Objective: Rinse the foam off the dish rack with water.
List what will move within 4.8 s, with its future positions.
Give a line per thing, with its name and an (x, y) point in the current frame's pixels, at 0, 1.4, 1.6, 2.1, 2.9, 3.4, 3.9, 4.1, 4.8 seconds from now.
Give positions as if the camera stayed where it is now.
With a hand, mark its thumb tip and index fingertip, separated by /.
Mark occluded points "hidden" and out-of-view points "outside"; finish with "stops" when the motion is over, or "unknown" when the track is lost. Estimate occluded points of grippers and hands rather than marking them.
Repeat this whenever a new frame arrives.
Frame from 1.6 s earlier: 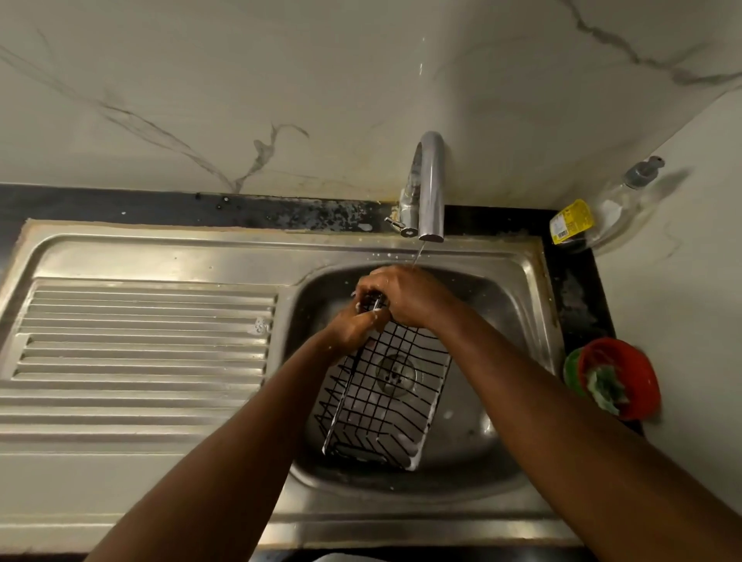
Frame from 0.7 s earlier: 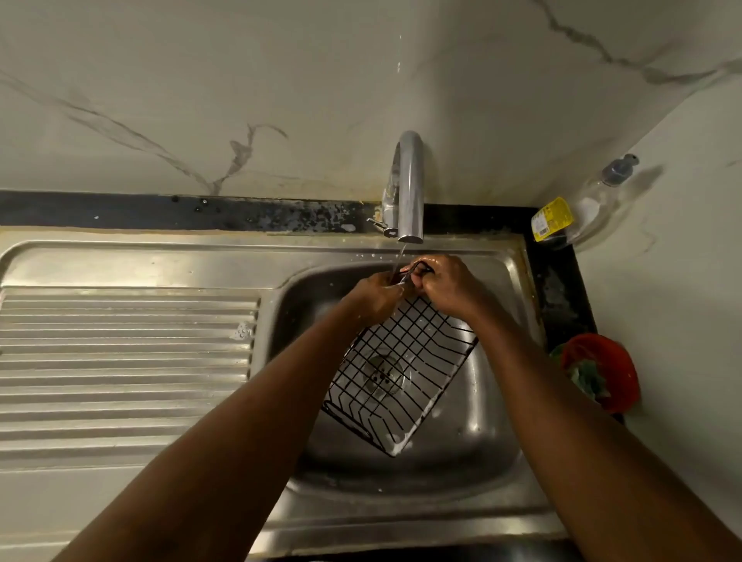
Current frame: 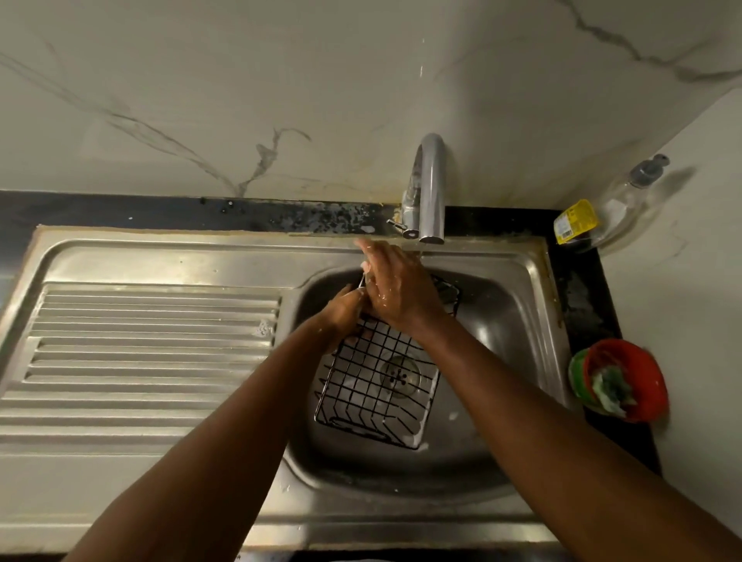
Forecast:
black wire dish rack: (386, 362) (422, 369) (413, 370) (413, 354) (393, 348) (399, 344) (398, 343) (386, 347) (394, 375)
left hand: (370, 289)/(377, 295) (378, 322)/(380, 336) (375, 311)/(378, 327) (364, 313)/(367, 329) (343, 308)/(346, 320) (348, 316)/(353, 319) (344, 312)/(346, 324) (340, 278)/(337, 300) (365, 332)/(342, 344)
right hand: (366, 264)/(361, 238) (373, 315)/(361, 296) (385, 297)/(370, 271) (422, 317)/(435, 318) (428, 315)/(428, 309) (374, 294)/(384, 282) (427, 321)/(430, 317) (422, 326)/(425, 325) (409, 319)/(409, 313)

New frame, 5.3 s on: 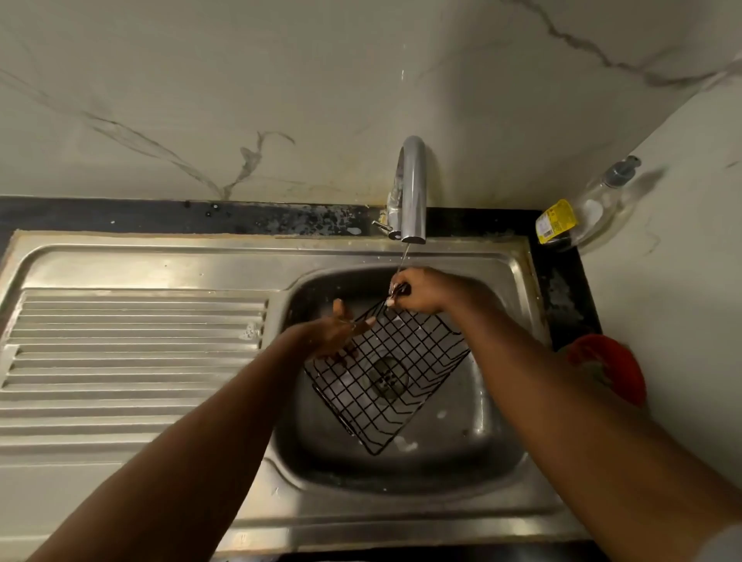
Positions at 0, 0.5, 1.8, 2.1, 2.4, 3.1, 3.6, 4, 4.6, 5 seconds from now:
black wire dish rack: (388, 367) (377, 381) (381, 366) (378, 354) (384, 351) (391, 349) (369, 386) (398, 376) (368, 362) (361, 353)
left hand: (374, 319)/(351, 309) (354, 346)/(358, 343) (363, 333)/(364, 346) (363, 311)/(372, 328) (361, 314)/(370, 332) (359, 325)/(363, 339) (354, 341)/(348, 375) (375, 335)/(370, 363) (346, 316)/(347, 336) (343, 309)/(345, 327)
right hand: (392, 303)/(390, 294) (387, 317)/(370, 301) (380, 275)/(380, 272) (368, 311)/(375, 266) (357, 340)/(373, 291) (397, 301)/(405, 274) (393, 309)/(410, 328) (402, 291)/(420, 309) (392, 287)/(395, 304) (412, 303)/(409, 317)

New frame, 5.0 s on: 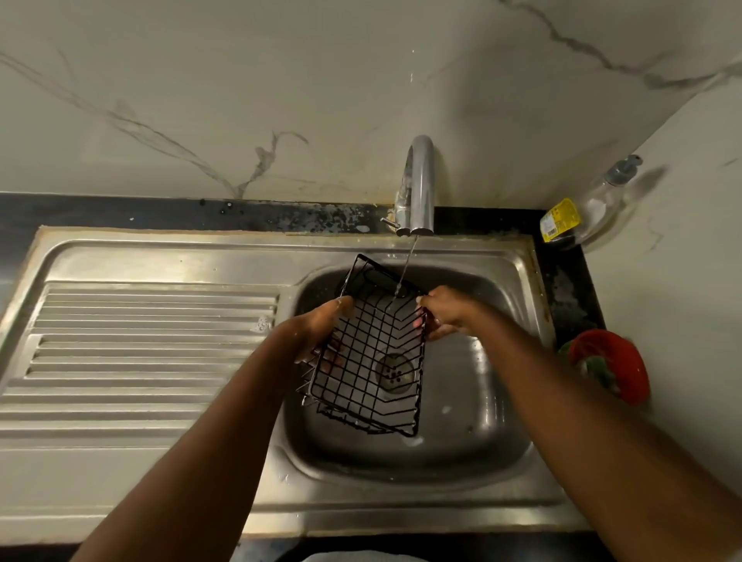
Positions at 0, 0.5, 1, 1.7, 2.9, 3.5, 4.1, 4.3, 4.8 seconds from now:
black wire dish rack: (369, 346) (402, 366) (413, 364) (403, 352) (393, 330) (376, 332) (343, 316) (337, 310) (354, 307)
left hand: (352, 303)/(354, 321) (314, 251)/(336, 298) (373, 296)/(373, 306) (355, 292)/(359, 308) (339, 277)/(345, 296) (317, 285)/(320, 308) (283, 260)/(288, 284) (272, 262)/(278, 285) (281, 265)/(291, 288)
right hand: (419, 299)/(416, 313) (396, 281)/(388, 281) (388, 280)/(384, 288) (422, 314)/(423, 321) (445, 311)/(440, 317) (407, 303)/(403, 297) (401, 301)/(391, 289) (402, 285)/(393, 291) (431, 270)/(403, 281)

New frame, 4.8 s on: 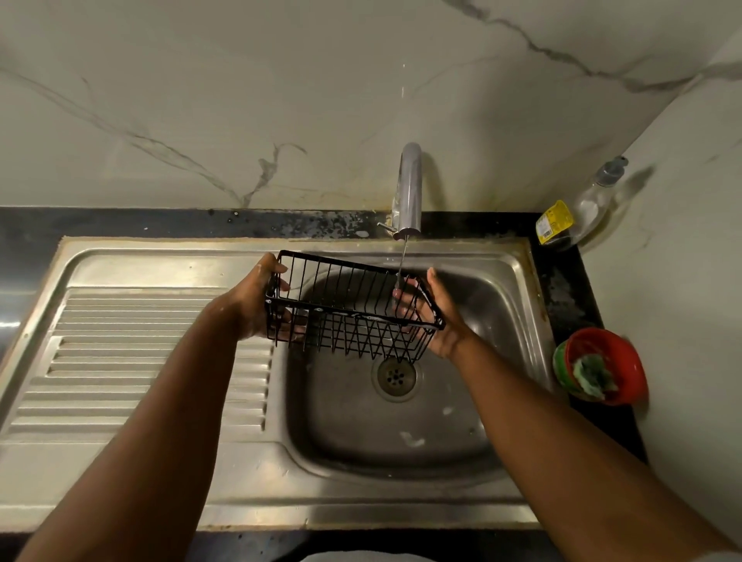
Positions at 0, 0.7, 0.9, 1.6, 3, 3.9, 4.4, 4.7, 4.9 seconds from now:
black wire dish rack: (352, 308) (356, 329) (360, 327) (324, 314) (426, 309) (396, 313) (402, 320) (399, 316) (399, 324)
left hand: (282, 268)/(292, 290) (288, 281)/(300, 306) (295, 282)/(307, 306) (253, 280)/(267, 305) (387, 250)/(378, 279) (351, 278)/(351, 280) (376, 276)/(379, 295) (376, 261)/(384, 285) (377, 263)/(385, 292)
right hand: (427, 272)/(401, 283) (422, 287)/(413, 310) (429, 283)/(418, 304) (397, 267)/(379, 291) (494, 297)/(475, 298) (459, 267)/(443, 280) (427, 250)/(423, 275) (420, 241)/(422, 269) (416, 244)/(422, 270)

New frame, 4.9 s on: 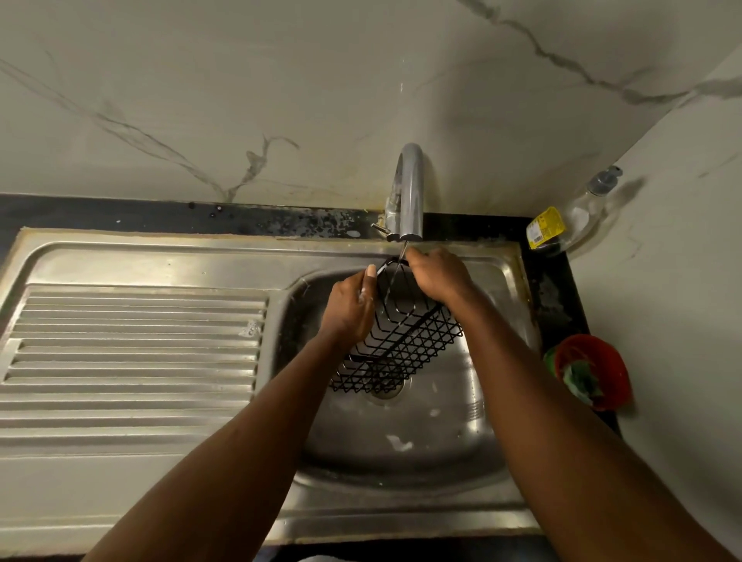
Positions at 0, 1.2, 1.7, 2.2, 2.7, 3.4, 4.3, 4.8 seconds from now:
black wire dish rack: (392, 329) (372, 324) (397, 344) (404, 342) (405, 337) (399, 341) (391, 350) (403, 350)
left hand: (371, 266)/(378, 296) (342, 254)/(352, 282) (376, 258)/(373, 269) (408, 286)/(382, 260) (393, 287)/(389, 297) (396, 283)/(379, 298) (392, 297)/(380, 312) (403, 300)/(371, 316)
right hand: (410, 247)/(415, 274) (368, 270)/(372, 271) (408, 259)/(406, 271) (430, 264)/(426, 275) (443, 259)/(440, 276) (441, 257)/(432, 266) (433, 266)/(424, 280) (450, 275)/(443, 286)

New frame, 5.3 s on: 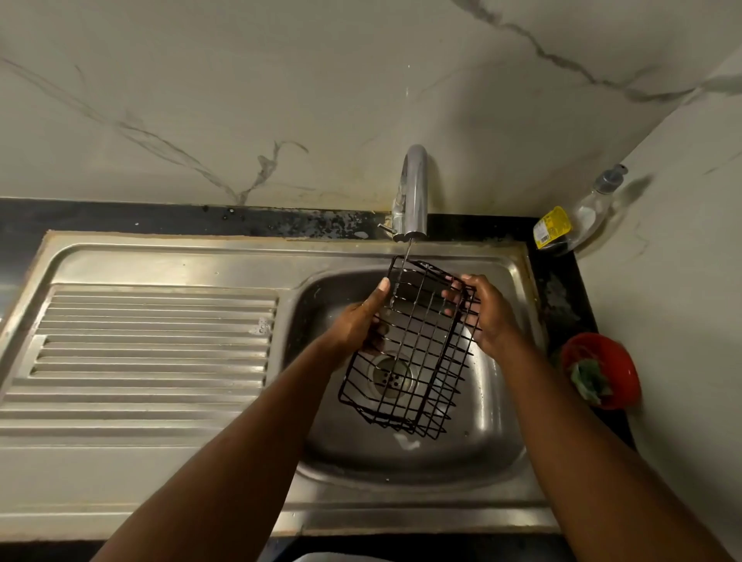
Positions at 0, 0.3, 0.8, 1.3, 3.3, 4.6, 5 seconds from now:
black wire dish rack: (412, 348) (393, 339) (388, 336) (407, 334) (436, 318) (418, 321) (396, 318)
left hand: (389, 285)/(388, 323) (381, 286)/(395, 307) (364, 274)/(385, 284) (364, 274)/(385, 290) (409, 241)/(423, 246) unknown
right hand: (463, 280)/(449, 280) (436, 262)/(436, 253) (369, 314)/(376, 267) (431, 284)/(417, 296) (457, 350)/(435, 373) (461, 308)/(452, 339) (450, 311)/(440, 337)

